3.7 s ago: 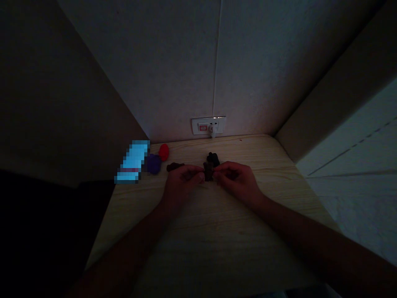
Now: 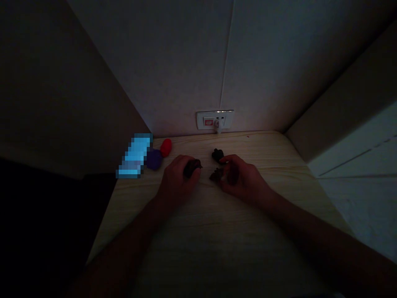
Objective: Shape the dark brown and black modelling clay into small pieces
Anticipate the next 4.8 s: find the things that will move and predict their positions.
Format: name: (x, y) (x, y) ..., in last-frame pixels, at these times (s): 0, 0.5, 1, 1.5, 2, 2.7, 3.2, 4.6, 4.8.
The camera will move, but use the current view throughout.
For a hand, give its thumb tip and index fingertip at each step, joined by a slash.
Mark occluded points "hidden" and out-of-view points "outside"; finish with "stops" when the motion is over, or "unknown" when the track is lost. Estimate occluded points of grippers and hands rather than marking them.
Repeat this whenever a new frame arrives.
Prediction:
dark brown clay bear figure: (217, 175) (220, 179) (225, 187) (225, 187) (225, 187) (225, 187) (225, 187) (225, 187) (234, 185)
dark brown clay lump: (192, 168) (198, 169) (204, 173) (209, 179) (209, 180) (210, 179) (208, 177) (191, 163) (191, 163)
left hand: (197, 168)/(197, 165) (205, 171)/(205, 163) (214, 178)/(212, 166) (221, 187)/(217, 172) (221, 187)/(217, 171) (221, 185)/(218, 171) (219, 184)/(215, 169) (224, 187)/(229, 175) (223, 186)/(229, 178)
right hand: (220, 183)/(219, 163) (222, 187)/(219, 163) (223, 174)/(223, 170) (222, 182)/(220, 182) (221, 182)/(218, 178) (222, 183)/(223, 181) (223, 177)/(225, 177) (227, 158)/(233, 158) (231, 152)/(230, 153)

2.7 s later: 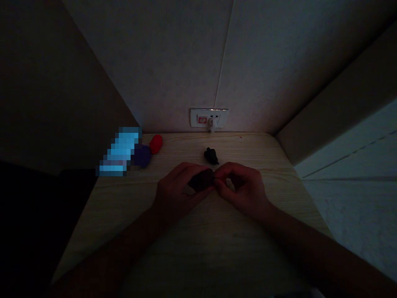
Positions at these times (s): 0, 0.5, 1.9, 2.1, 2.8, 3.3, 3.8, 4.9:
dark brown clay bear figure: (216, 188) (216, 188) (216, 188) (226, 187) (186, 148) (189, 155) (217, 175) (207, 166)
dark brown clay lump: (201, 180) (199, 178) (182, 162) stops
left hand: (212, 185)/(209, 171) (210, 184)/(206, 169) (215, 188)/(221, 175) (214, 186)/(220, 178) (180, 152)/(182, 150) (185, 155)/(190, 156) (208, 174)/(214, 175) (201, 168)/(204, 169)
right hand: (213, 184)/(214, 181) (215, 178)/(217, 177) (219, 158)/(225, 158) (224, 152)/(223, 153) (227, 149)/(223, 151) (225, 151)/(222, 150) (219, 159)/(219, 157) (215, 162)/(213, 163)

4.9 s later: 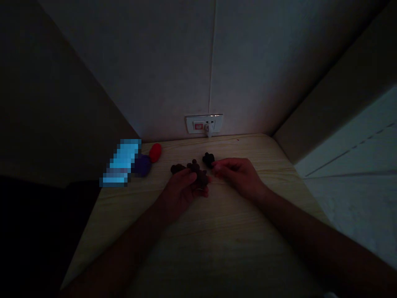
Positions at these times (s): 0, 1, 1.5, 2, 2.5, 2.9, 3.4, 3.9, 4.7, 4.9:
right hand: (213, 167)/(212, 167) (215, 166)/(211, 164) (212, 170)/(214, 171) (212, 172)/(217, 175) (211, 176)/(215, 173) (215, 164)/(210, 165) (211, 171)/(220, 178) (211, 176)/(215, 167) (213, 174)/(214, 170) (212, 177)/(214, 170)

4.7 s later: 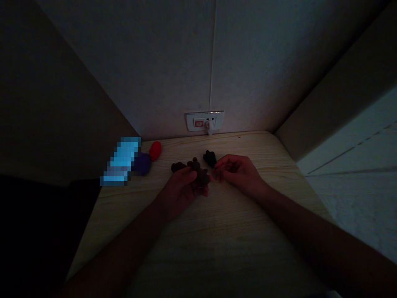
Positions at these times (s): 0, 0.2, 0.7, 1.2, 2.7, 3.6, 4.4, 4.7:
right hand: (214, 173)/(215, 168) (213, 175)/(215, 168) (213, 165)/(210, 172) (210, 176)/(214, 176) (212, 167)/(217, 169) (211, 170)/(216, 171) (209, 178)/(221, 174) (214, 165)/(210, 164)

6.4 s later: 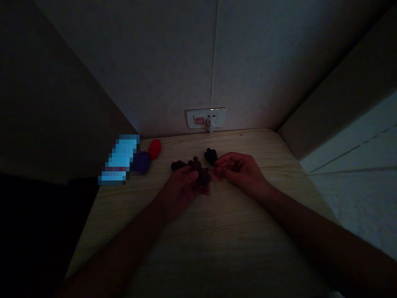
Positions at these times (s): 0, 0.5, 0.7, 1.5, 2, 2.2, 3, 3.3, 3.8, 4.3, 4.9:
left hand: (200, 172)/(204, 173) (201, 173)/(202, 169) (201, 174)/(202, 168) (203, 175)/(202, 168) (204, 174)/(204, 168) (205, 177)/(203, 168) stops
right hand: (215, 171)/(216, 166) (216, 180)/(213, 175) (215, 179)/(212, 175) (214, 181)/(211, 175) (216, 179)/(215, 173) (216, 178)/(214, 173) (216, 177)/(215, 173) (218, 178)/(215, 168) (217, 178)/(215, 174) stops

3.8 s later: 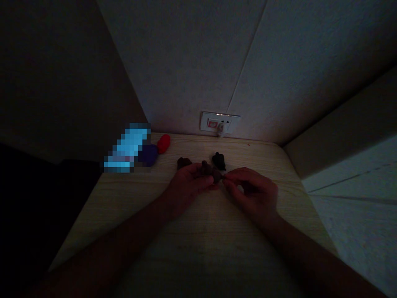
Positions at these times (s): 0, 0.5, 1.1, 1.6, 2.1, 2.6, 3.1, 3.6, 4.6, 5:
dark brown clay bear figure: (212, 172) (212, 172) (212, 172) (212, 172) (212, 172) (212, 173) (212, 173) (213, 173) (220, 177) (223, 176)
left hand: (215, 178)/(211, 171) (216, 180)/(212, 172) (216, 180)/(212, 172) (216, 180)/(212, 172) (215, 180)/(212, 172) (217, 180)/(213, 173) (217, 180)/(213, 172) (217, 179)/(212, 172) (221, 187)/(219, 175) (212, 178)/(217, 174)
right hand: (225, 183)/(224, 179) (225, 183)/(224, 182) (225, 183)/(224, 181) (224, 184)/(224, 182) (225, 183)/(224, 182) (225, 184)/(225, 183) (225, 184)/(224, 183) (226, 183)/(226, 176) (223, 186)/(226, 176) (226, 180)/(230, 171)

